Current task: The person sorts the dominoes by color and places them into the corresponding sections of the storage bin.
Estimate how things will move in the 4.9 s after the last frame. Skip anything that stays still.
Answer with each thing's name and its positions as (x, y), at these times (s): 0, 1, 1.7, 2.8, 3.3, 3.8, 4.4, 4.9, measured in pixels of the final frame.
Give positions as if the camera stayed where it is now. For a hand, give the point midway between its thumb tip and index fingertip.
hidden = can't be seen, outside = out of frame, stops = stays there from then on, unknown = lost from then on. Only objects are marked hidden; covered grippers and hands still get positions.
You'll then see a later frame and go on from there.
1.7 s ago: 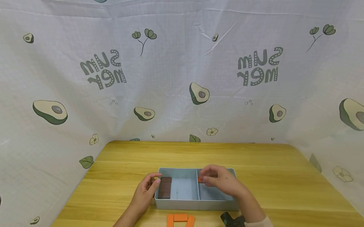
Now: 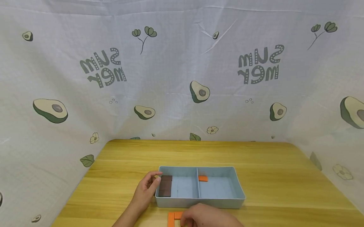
orange domino: hidden (180, 220) (211, 173) (206, 184) stops
right hand: outside (190, 219) (222, 174) (216, 184) (216, 182) (215, 179) (202, 191) (194, 218)

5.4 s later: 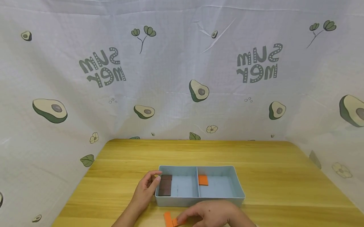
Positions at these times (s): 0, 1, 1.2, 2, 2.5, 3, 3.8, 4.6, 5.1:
orange domino: (178, 222) (177, 225) (178, 225) (177, 216) (211, 179) (209, 187) (205, 188) stops
right hand: outside outside outside (187, 213) (219, 179) (219, 188) (216, 180) (198, 186) (172, 226)

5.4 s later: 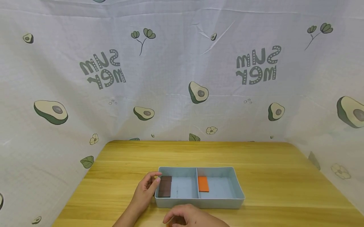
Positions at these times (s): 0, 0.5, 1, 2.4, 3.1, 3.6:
orange domino: hidden hidden hidden (213, 184) (209, 194) (207, 194)
right hand: outside outside outside (222, 182) (218, 192) (217, 188)

